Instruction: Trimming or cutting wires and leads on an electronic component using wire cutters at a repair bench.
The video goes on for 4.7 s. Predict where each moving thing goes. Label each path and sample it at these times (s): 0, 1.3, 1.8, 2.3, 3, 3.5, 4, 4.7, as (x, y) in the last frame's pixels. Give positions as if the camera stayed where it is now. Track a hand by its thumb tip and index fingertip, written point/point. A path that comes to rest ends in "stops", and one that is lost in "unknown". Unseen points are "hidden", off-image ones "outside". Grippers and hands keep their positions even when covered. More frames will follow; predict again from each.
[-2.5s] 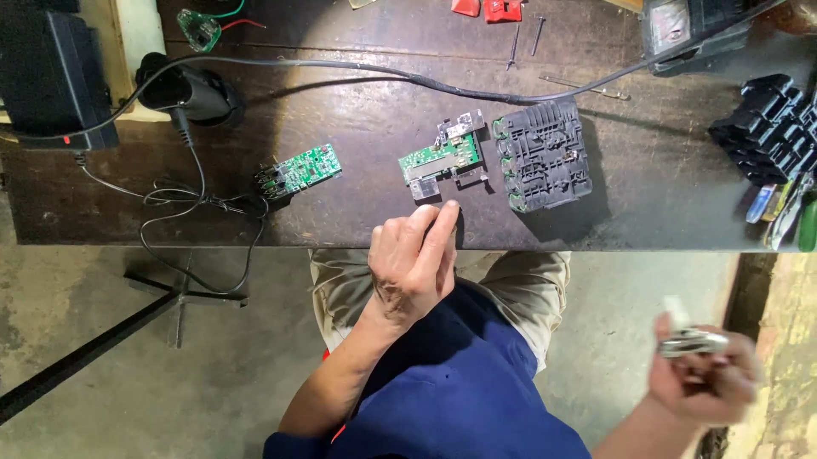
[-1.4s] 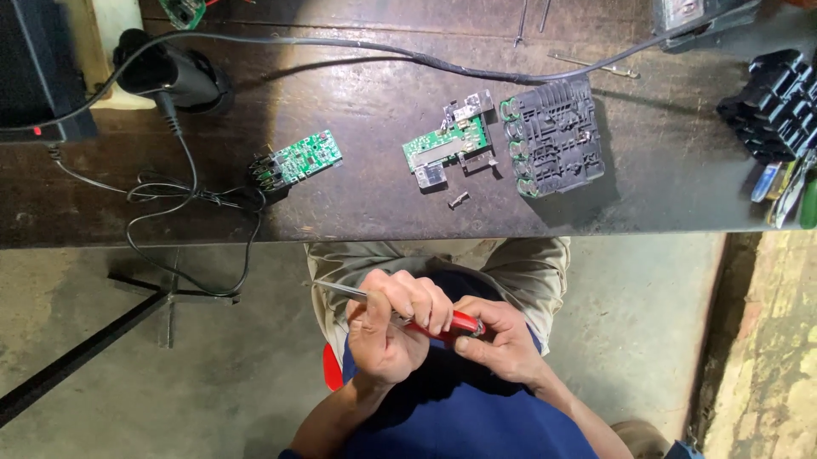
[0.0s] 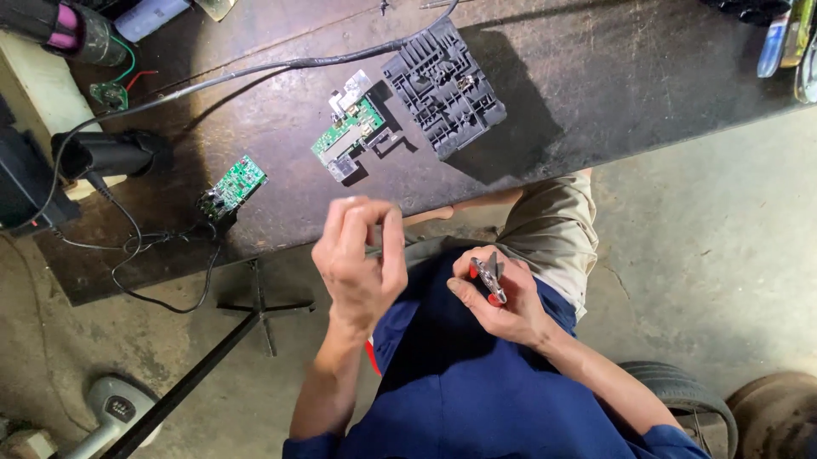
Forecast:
red-handled long-nose pliers: (489, 277) (443, 285) (421, 290) (420, 285) stops
small metal component: hidden (396, 274) (356, 240) stops
left hand: (390, 211)/(396, 212) (401, 268)/(406, 266) (357, 243)/(351, 235) (357, 243)/(350, 238) stops
right hand: (452, 279)/(458, 275) (418, 290)/(431, 257) (416, 317)/(416, 307) (412, 312)/(416, 306) (410, 308)/(418, 308) (411, 307)/(422, 311) (411, 306)/(427, 312) (408, 300)/(425, 306)

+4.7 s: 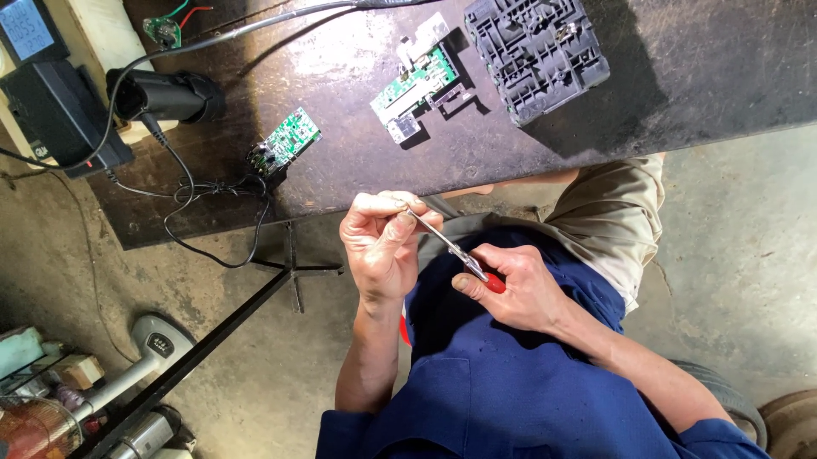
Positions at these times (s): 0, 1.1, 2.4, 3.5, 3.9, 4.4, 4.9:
right hand: (457, 277)/(474, 285) (458, 284)/(472, 290) (457, 282)/(474, 290) (457, 275)/(473, 278) (458, 274)/(476, 276) (454, 277)/(464, 274) (452, 274)/(464, 269)

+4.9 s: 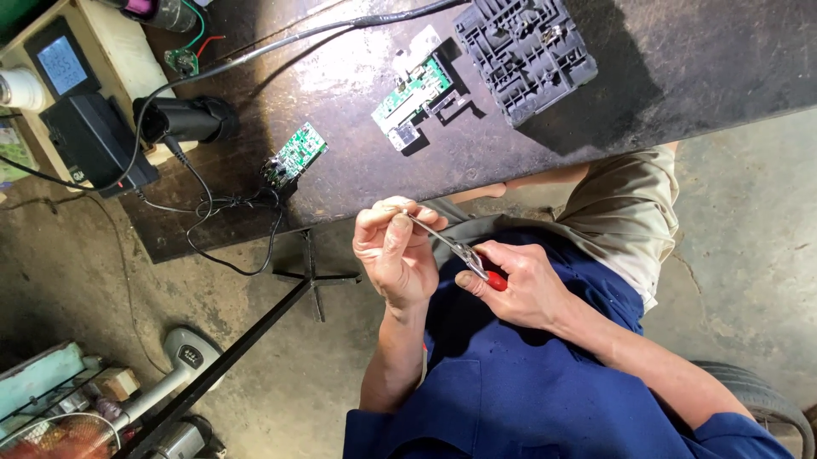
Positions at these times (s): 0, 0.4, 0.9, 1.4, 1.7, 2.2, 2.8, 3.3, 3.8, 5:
small metal component: (403, 210) (400, 192) (404, 184) (406, 185) hidden hidden hidden hidden hidden (395, 191)
left hand: (404, 217)/(397, 212) (400, 201)/(386, 192) (403, 193)/(390, 190) (405, 195)/(395, 186) (402, 197)/(392, 185) (404, 198)/(395, 185) (406, 200)/(396, 188) (407, 201)/(398, 189) (408, 201)/(398, 191) (381, 182)/(393, 183)
right hand: (457, 273)/(470, 268) (453, 267)/(467, 269) (451, 262)/(464, 273) (455, 262)/(472, 271) (454, 264)/(470, 270) (452, 261)/(476, 270) (446, 260)/(476, 269) (449, 260)/(477, 271) (445, 258)/(476, 271) (455, 272)/(480, 293)

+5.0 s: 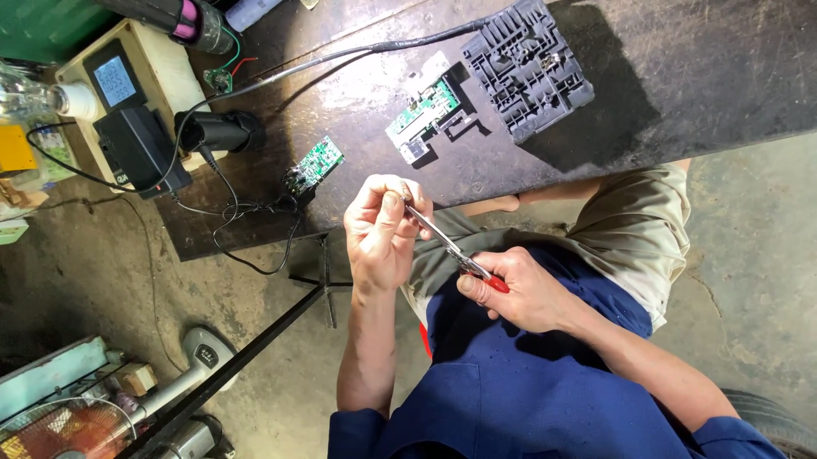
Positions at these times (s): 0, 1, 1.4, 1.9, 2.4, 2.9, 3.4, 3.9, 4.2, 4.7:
left hand: (391, 193)/(402, 194) (396, 196)/(402, 207) (396, 197)/(402, 209) (394, 196)/(401, 210) (387, 197)/(399, 205) (383, 198)/(392, 207) (383, 199)/(392, 207) (383, 199)/(391, 207) (381, 200)/(390, 208) (386, 202)/(386, 199)
right hand: (459, 280)/(483, 302) (456, 280)/(483, 306) (455, 279)/(482, 301) (454, 275)/(481, 299) (447, 275)/(473, 298) (449, 277)/(477, 295) (448, 277)/(481, 293) (446, 272)/(480, 287) (444, 268)/(475, 282) (446, 273)/(473, 284)

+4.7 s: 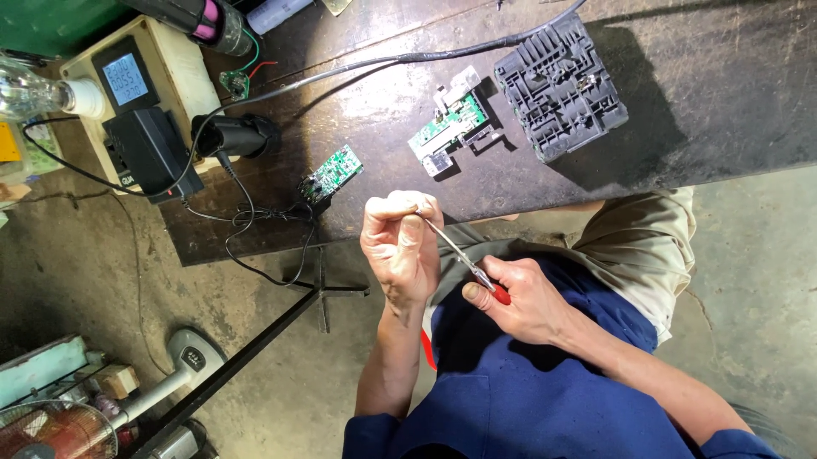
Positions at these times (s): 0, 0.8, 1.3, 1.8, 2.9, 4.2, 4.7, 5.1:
small metal component: (417, 213) (419, 218) (420, 216) (423, 218) (422, 219) (425, 224) stops
left hand: (414, 214)/(412, 210) (416, 218)/(413, 218) (417, 220)/(414, 220) (419, 218)/(416, 221) (418, 222)/(416, 224) (421, 226)/(419, 228) stops
right hand: (466, 286)/(492, 298) (466, 289)/(485, 312) (466, 288)/(485, 313) (464, 287)/(488, 314) (464, 290)/(485, 317) (463, 294)/(484, 320) (463, 294)/(486, 322) (468, 289)/(493, 311)

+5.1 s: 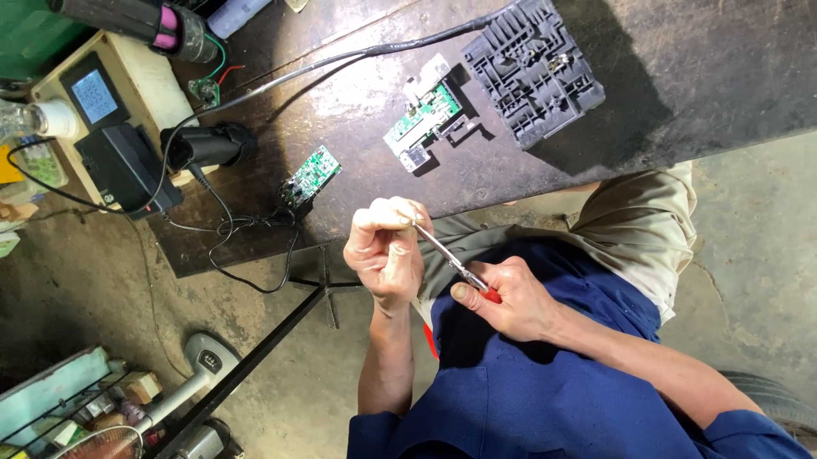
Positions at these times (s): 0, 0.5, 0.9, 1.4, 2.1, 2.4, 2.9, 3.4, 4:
red-handled long-nose pliers: (465, 273) (468, 272) (467, 271) (466, 270) (467, 270) (466, 270) (467, 268) (467, 269) (481, 285)
small metal component: (412, 223) (412, 216) (413, 214) (409, 213) (411, 213) (411, 212) (408, 214) (408, 212) (392, 206)
left hand: (406, 225)/(406, 229) (408, 221)/(407, 219) (410, 221)/(408, 219) (409, 218)/(407, 217) (408, 218)/(407, 217) (407, 218)/(407, 218) (406, 218)/(404, 217) (407, 218)/(403, 215) (392, 210)/(387, 206)
right hand: (459, 284)/(486, 304) (463, 288)/(486, 313) (462, 288)/(488, 313) (460, 287)/(486, 312) (461, 286)/(485, 311) (460, 285)/(486, 311) (459, 280)/(482, 297) (460, 278)/(483, 300) (462, 300)/(483, 297)

